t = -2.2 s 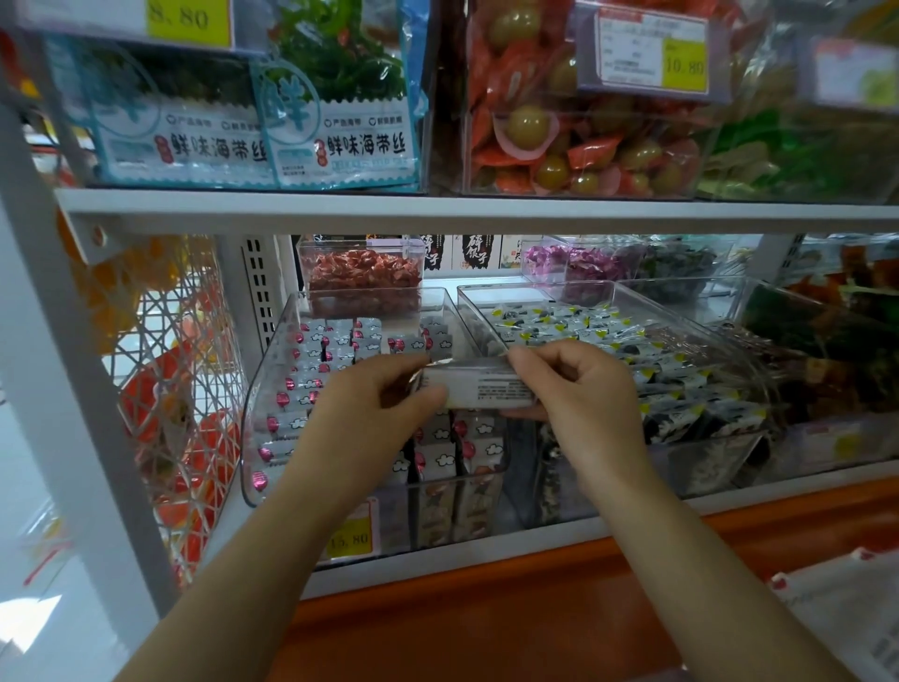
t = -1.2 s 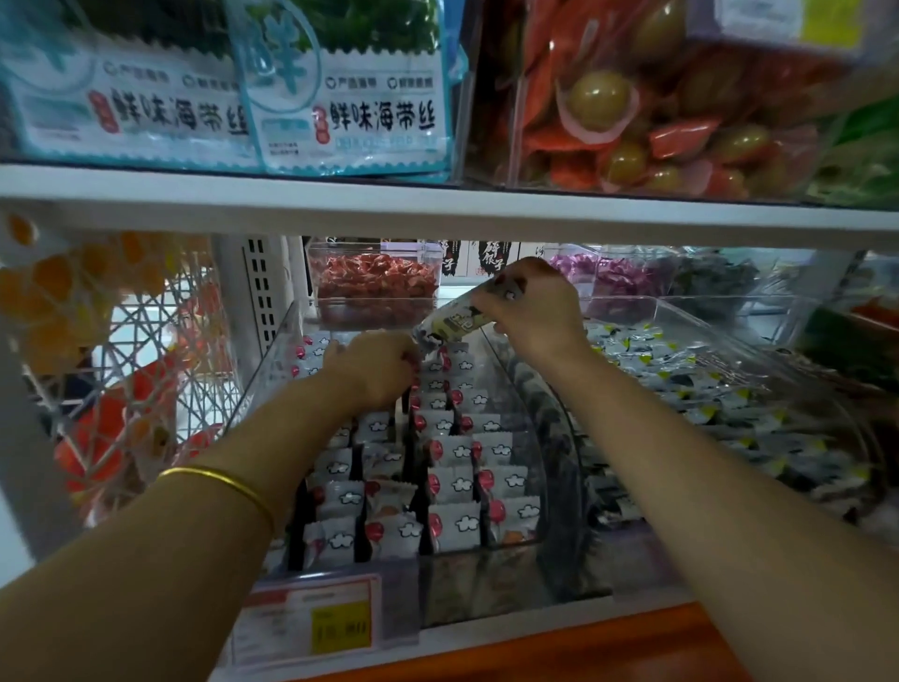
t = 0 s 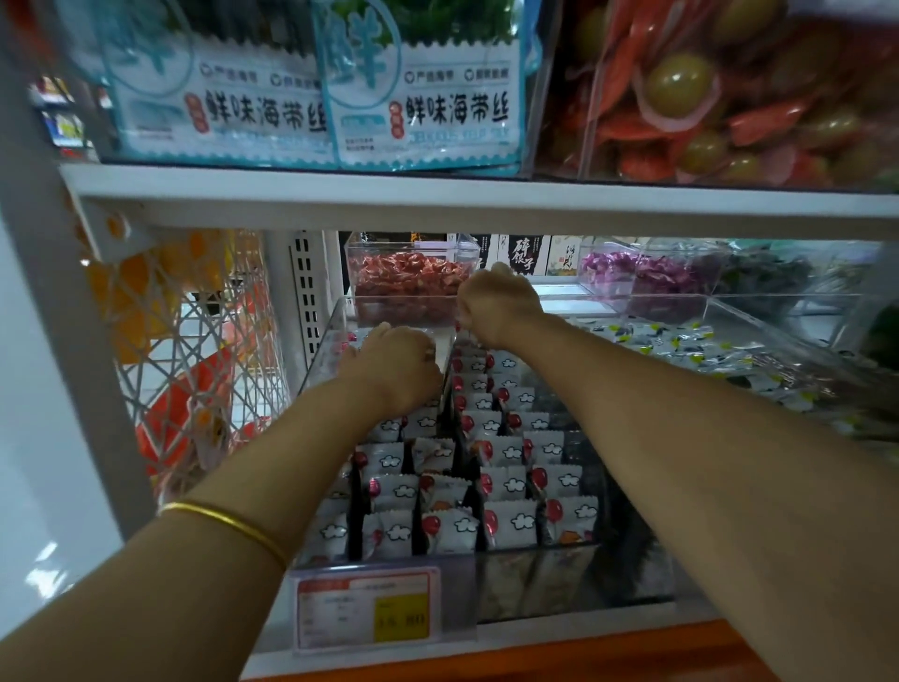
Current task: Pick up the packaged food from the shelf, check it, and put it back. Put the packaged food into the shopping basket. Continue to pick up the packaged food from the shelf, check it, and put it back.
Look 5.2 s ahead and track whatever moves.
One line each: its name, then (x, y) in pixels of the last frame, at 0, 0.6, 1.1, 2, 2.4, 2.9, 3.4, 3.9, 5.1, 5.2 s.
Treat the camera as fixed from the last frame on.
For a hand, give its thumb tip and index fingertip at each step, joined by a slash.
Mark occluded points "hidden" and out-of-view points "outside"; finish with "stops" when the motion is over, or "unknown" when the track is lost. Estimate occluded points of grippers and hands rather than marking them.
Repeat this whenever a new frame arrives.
left hand: (428, 363)/(426, 381) (496, 427)/(468, 342) (498, 449)/(496, 420) (523, 382)/(551, 384) outside outside outside outside (521, 501)/(528, 460) (512, 501)/(525, 458)
right hand: (472, 307)/(479, 304) (563, 334)/(579, 354) (515, 379)/(525, 375) (577, 399)/(582, 383) outside outside outside outside (545, 493)/(558, 489) (564, 466)/(577, 471)

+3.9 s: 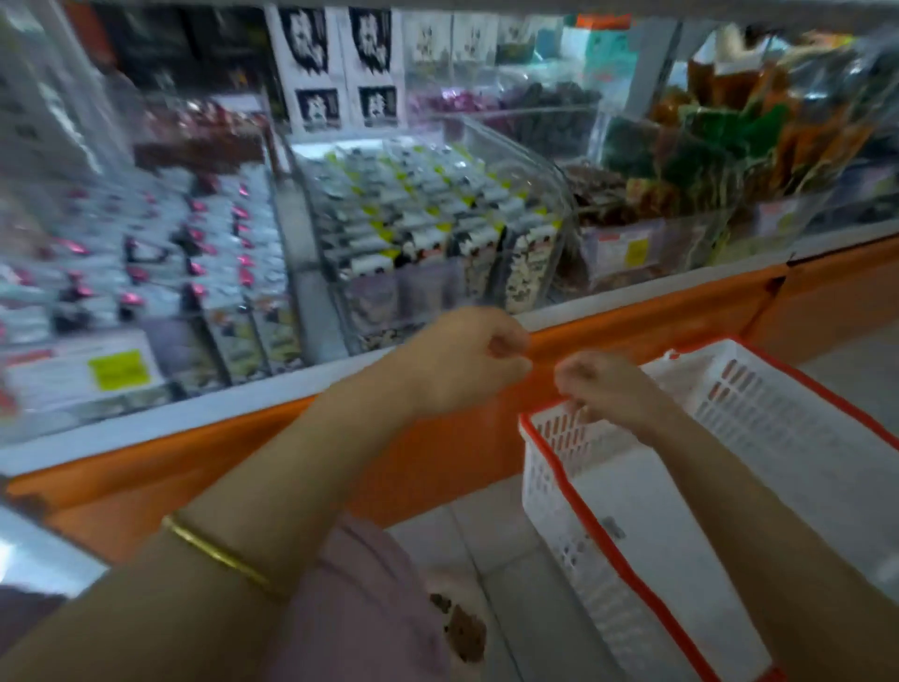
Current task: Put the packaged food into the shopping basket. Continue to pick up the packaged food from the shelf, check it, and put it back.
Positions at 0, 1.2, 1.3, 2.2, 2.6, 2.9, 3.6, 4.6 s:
small cartoon-printed snack bar packet: (277, 330) (274, 316) (268, 306) (201, 197) (202, 193) (200, 195) (225, 226) (192, 196)
left hand: (532, 351)/(531, 338) (227, 279)/(242, 252) (223, 282)/(240, 251) (106, 173)/(148, 220) (116, 205)/(110, 211) (133, 211)/(113, 206) (182, 227)/(175, 173) (162, 201)/(191, 203)
right hand: (555, 373)/(552, 374) (243, 268)/(254, 263) (245, 240)/(254, 241) (287, 176)/(279, 188) (277, 212)/(278, 191) (288, 159)/(298, 188) (284, 182)/(275, 210) (250, 206)/(242, 142)

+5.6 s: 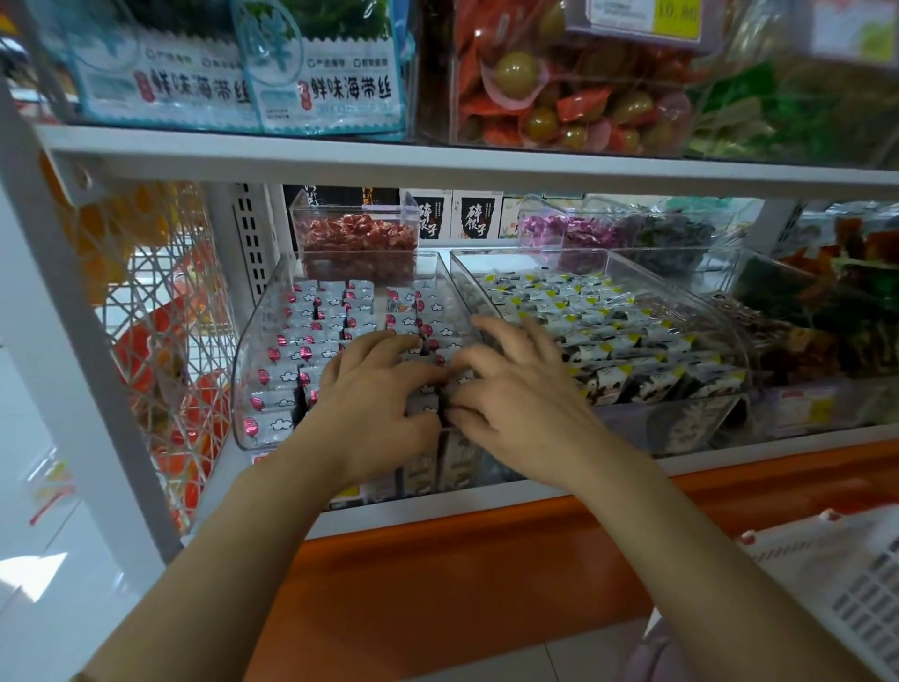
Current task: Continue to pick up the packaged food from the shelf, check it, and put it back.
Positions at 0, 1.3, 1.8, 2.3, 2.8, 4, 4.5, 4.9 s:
small cartoon-printed snack bar packet: hidden (496, 329) (458, 317) (477, 319) (487, 355) (526, 321) (479, 340) (456, 393)
left hand: (432, 413)/(457, 358) (425, 349)/(427, 316) (381, 324)/(378, 347) (414, 335)/(408, 331) (441, 372)/(433, 315) (447, 387)/(476, 387) (436, 406)/(479, 387) (429, 406)/(476, 396)
right hand: (443, 409)/(447, 407) (566, 281)/(564, 295) (531, 320)/(513, 310) (530, 334)/(533, 323) (522, 322)/(517, 340) (552, 303)/(552, 305) (470, 306)/(480, 266) (456, 379)/(461, 393)

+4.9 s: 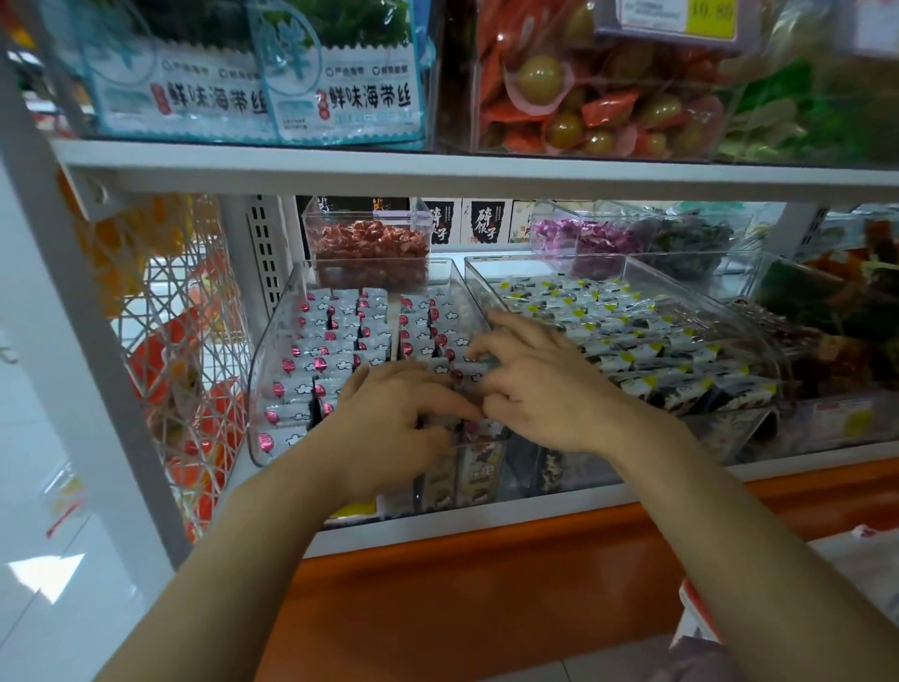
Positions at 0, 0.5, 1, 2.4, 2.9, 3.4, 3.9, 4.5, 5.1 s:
small cartoon-printed snack bar packet: hidden hidden (468, 369) (479, 330) (487, 331) (501, 365) (477, 378) (526, 316) (474, 361)
left hand: (448, 421)/(496, 410) (426, 413)/(471, 393) (440, 426)/(485, 379) (407, 327)/(420, 340) (443, 345)/(441, 315) (459, 359)/(466, 318) (433, 338)/(425, 372) (447, 381)/(465, 361) (440, 398)/(474, 382)
right hand: (474, 392)/(478, 406) (460, 361)/(462, 351) (470, 329)/(460, 322) (530, 349)/(520, 327) (536, 341)/(540, 325) (535, 335)/(536, 350) (511, 341)/(502, 354) (548, 294)/(549, 315) (455, 370)/(454, 344)

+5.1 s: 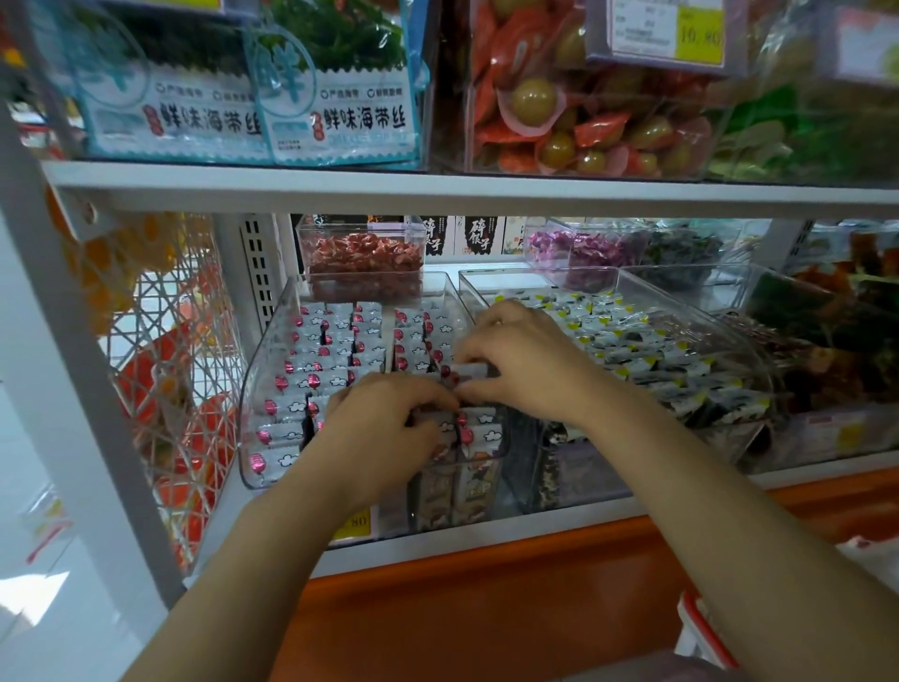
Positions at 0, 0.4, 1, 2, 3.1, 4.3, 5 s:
small cartoon-printed snack bar packet: hidden hidden (464, 329) (472, 356) (498, 390) (461, 356) (455, 350)
left hand: (435, 415)/(469, 398) (394, 395)/(431, 386) (378, 360)/(403, 339) (405, 367)/(411, 343) (462, 397)/(465, 349) (415, 341)/(430, 345) (442, 389)/(443, 377)
right hand: (450, 387)/(448, 360) (458, 329)/(440, 335) (493, 273)/(503, 276) (523, 376)/(516, 354) (526, 359)/(524, 377) (528, 364)/(501, 331) (435, 351)/(439, 325)

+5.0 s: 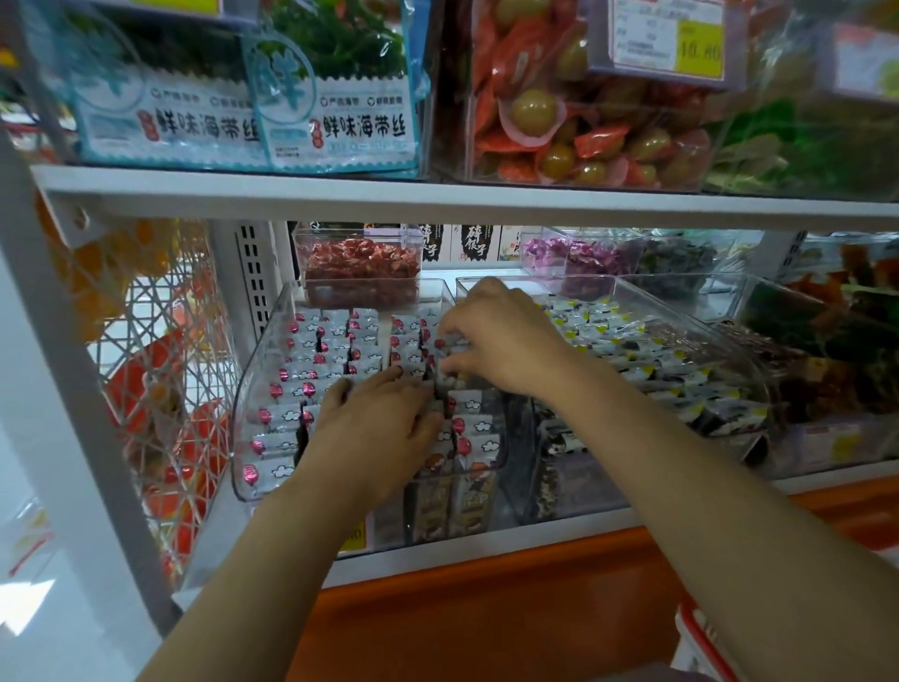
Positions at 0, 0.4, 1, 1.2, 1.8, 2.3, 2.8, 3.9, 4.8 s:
small cartoon-printed snack bar packet: hidden hidden (464, 308) (498, 349) (472, 364) (489, 366) (485, 385) (484, 398) (499, 299)
left hand: (439, 398)/(441, 386) (435, 401)/(433, 380) (401, 359)/(402, 331) (411, 354)/(405, 327) (399, 362)/(408, 374) (444, 391)/(446, 345) (448, 389)/(447, 333) (450, 391)/(455, 357) (427, 348)/(403, 312)
right hand: (433, 359)/(436, 333) (444, 324)/(428, 328) (500, 274)/(505, 276) (549, 314)/(553, 326) (531, 378)/(511, 355) (537, 373)/(539, 353) (523, 367)/(521, 357) (526, 372)/(521, 395) (508, 299)/(524, 275)

